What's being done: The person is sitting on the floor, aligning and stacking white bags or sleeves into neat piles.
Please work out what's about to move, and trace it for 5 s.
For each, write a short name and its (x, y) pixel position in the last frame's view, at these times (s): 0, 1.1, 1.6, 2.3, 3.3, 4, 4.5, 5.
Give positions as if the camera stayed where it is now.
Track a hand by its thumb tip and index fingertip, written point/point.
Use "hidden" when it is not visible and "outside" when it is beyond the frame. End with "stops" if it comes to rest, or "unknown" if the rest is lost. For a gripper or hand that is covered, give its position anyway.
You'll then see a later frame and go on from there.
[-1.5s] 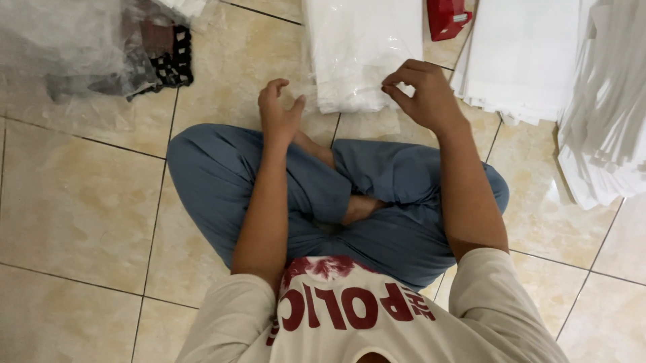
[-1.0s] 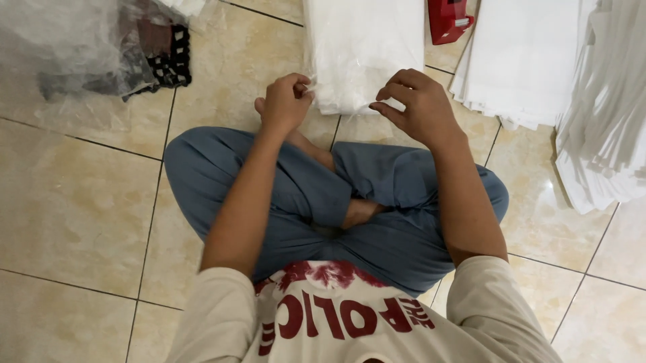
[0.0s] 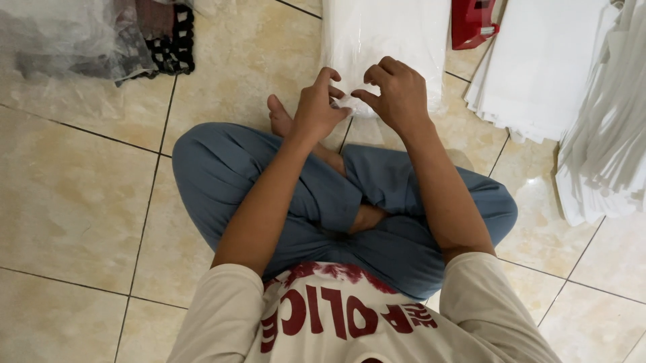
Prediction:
stack of white sleeves in clear plastic bag: (386, 45) (378, 25) (379, 24) (381, 25) (367, 25) stops
left hand: (352, 110)/(340, 85) (325, 81)/(330, 79) (319, 82)/(321, 82) (320, 82)/(323, 81) (315, 56)/(312, 40) (362, 99)/(365, 53) (361, 100)/(364, 54) (371, 79)/(367, 51)
right hand: (353, 91)/(371, 84) (338, 44)/(337, 30) (330, 49)/(339, 19) (324, 66)/(328, 11) (389, 98)/(411, 51) (389, 83)/(394, 82) (407, 67)/(402, 61) (396, 80)/(396, 76)

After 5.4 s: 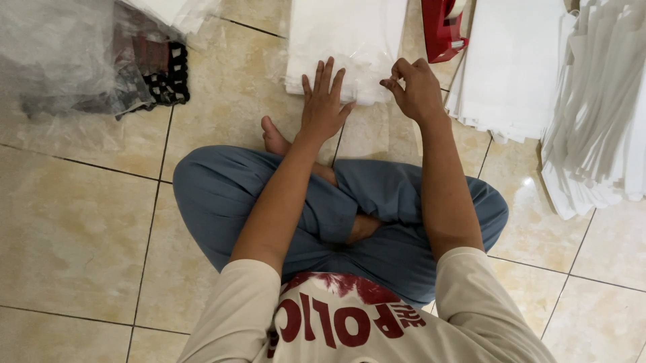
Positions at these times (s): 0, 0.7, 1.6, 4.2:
left hand: (353, 101)/(344, 69) (354, 103)/(345, 71) (355, 105)/(347, 73) (374, 112)/(382, 72)
right hand: (382, 81)/(395, 79) (381, 85)/(390, 73) (379, 110)/(386, 81) unknown

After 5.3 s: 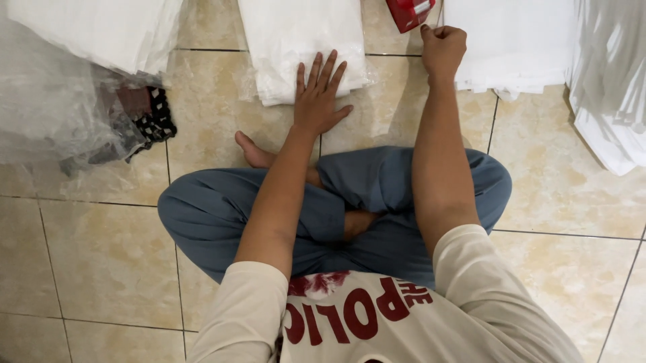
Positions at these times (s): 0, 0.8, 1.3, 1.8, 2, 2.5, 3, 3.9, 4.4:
left hand: (352, 105)/(345, 61) (350, 103)/(345, 67) (332, 71)/(336, 52) (334, 65)/(340, 58) (334, 62)/(340, 57) (347, 65)/(342, 56) (346, 66)/(342, 56) (342, 56)/(335, 63) (342, 57)/(330, 60)
right hand: (426, 29)/(433, 44) (373, 93)/(379, 92) (358, 90)/(363, 86) (350, 79)/(358, 69) (349, 73)/(357, 65) (354, 58)/(363, 51) (360, 44)/(361, 20) (347, 35)/(352, 4) (348, 33)/(367, 2)

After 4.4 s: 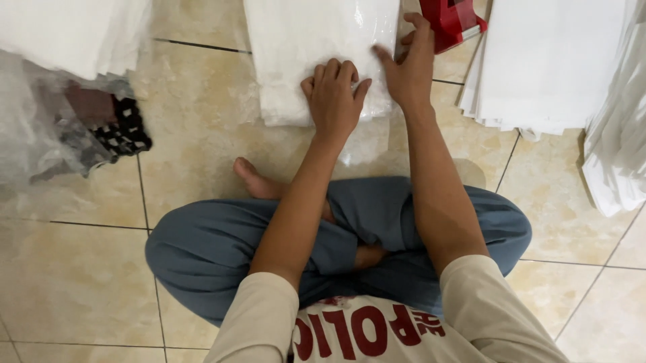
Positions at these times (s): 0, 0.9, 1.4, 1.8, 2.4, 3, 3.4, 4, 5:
stack of white sleeves in clear plastic bag: (322, 48) (340, 70) (375, 66) (370, 68) (339, 85) (339, 81) (336, 86) (348, 77) (343, 74)
left hand: (367, 80)/(353, 83) (283, 111)/(266, 107) (286, 112)/(246, 59) (283, 110)/(245, 71) (285, 108)/(258, 93) (300, 149)/(264, 104) (299, 180)/(294, 125) (321, 174)/(297, 127) (319, 157)/(302, 153)
right hand: (375, 50)/(406, 18) (401, 119)/(426, 75) (391, 108)/(435, 57) (417, 135)/(460, 97) (385, 121)/(416, 79) (407, 136)/(429, 81) (406, 158)/(412, 98) (396, 152)/(427, 89) (399, 131)/(419, 105)

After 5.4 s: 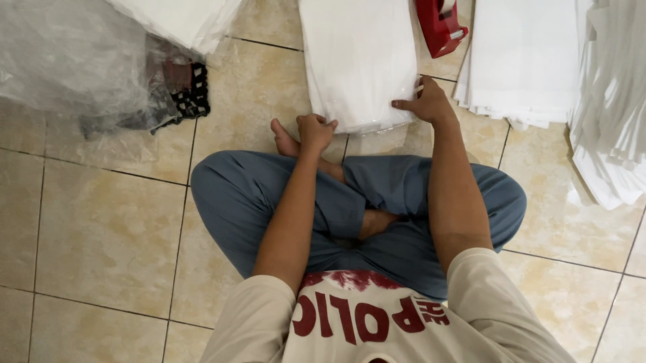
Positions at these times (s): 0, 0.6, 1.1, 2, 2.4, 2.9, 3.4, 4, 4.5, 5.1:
stack of white sleeves in clear plastic bag: (359, 55) (361, 55) (360, 60) (361, 65) (360, 68) (365, 68) (372, 68) (375, 70) (375, 64) (370, 60)
left hand: (336, 122)/(322, 123) (324, 115)/(322, 120) (332, 123)/(320, 121) (333, 129)/(315, 103) (342, 127)/(323, 96) (329, 112)/(313, 103) (338, 115)/(335, 112) (342, 120)/(343, 117) (348, 123)/(340, 116) (352, 133)/(323, 102)
right hand: (393, 102)/(415, 86) (391, 109)/(414, 94) (391, 107)/(418, 90) (388, 116)/(409, 68) (376, 125)/(390, 73) (398, 113)/(414, 86) (377, 125)/(381, 123) (374, 128)/(376, 124) (379, 126)/(379, 124) (431, 97)/(438, 90)

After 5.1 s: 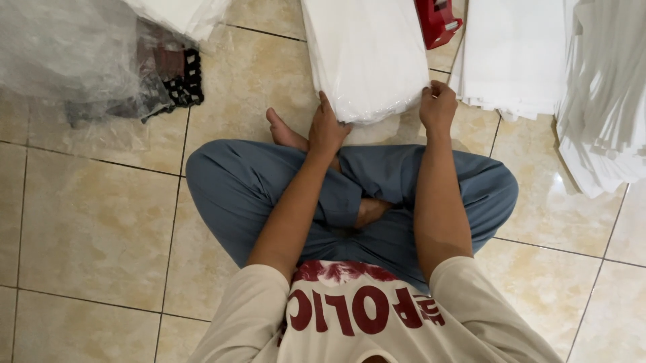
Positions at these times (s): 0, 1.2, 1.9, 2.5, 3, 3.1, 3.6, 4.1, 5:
stack of white sleeves in clear plastic bag: (366, 50) (352, 44) (358, 72) (374, 59) (405, 59) (405, 60) (379, 79) (378, 81) (369, 16)
left hand: (349, 123)/(320, 92) (340, 68)/(310, 52) (322, 57)/(310, 72) (328, 51)/(325, 45) (343, 87)/(346, 69) (344, 87)/(345, 62) (323, 61)/(329, 46) (323, 71)/(327, 46) (295, 43)/(265, 13)
right hand: (426, 89)/(433, 82) (356, 80)/(387, 54) (388, 57)/(389, 71) (416, 55)/(419, 56) (441, 81)/(456, 52) (446, 72)/(461, 52) (428, 89)/(425, 76) (430, 84)/(424, 72) (395, 87)/(410, 64)

